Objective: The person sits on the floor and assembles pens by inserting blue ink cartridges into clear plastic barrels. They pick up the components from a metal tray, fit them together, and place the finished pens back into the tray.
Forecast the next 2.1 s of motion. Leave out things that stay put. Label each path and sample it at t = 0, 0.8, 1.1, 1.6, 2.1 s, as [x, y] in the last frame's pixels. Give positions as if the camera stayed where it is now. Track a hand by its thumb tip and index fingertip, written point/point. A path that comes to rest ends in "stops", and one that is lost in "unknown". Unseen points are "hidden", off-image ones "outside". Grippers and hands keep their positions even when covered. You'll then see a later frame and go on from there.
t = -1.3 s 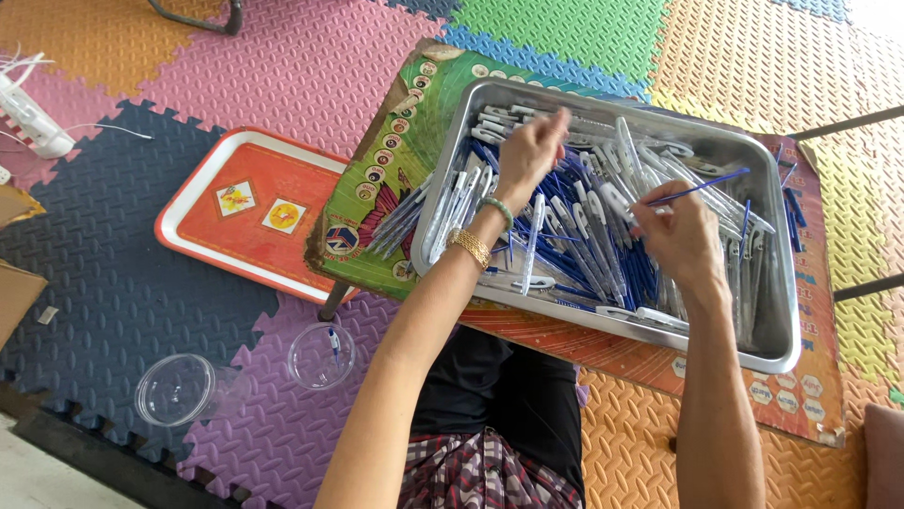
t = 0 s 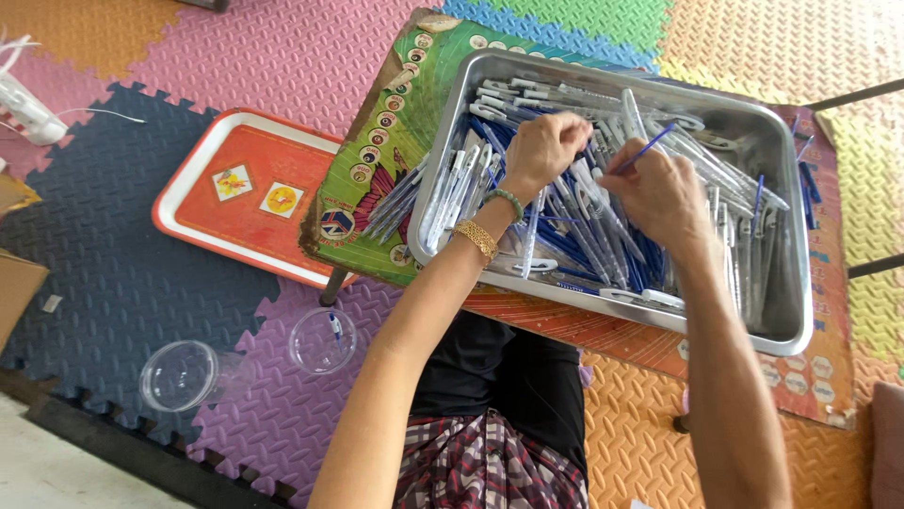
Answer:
blue ink cartridge: [643, 150] [591, 173] [583, 180] [597, 180] [655, 170]
clear pen barrel with white cap: hidden hidden hidden [413, 157] [486, 140]
left hand: [584, 133]/[587, 139] [407, 113]/[406, 100] [414, 169]/[411, 158] [407, 168]/[402, 162] [492, 152]/[493, 115]
right hand: [603, 185]/[611, 174] [564, 179]/[575, 174] [559, 181]/[573, 176] [567, 186]/[577, 181] [599, 164]/[601, 162]

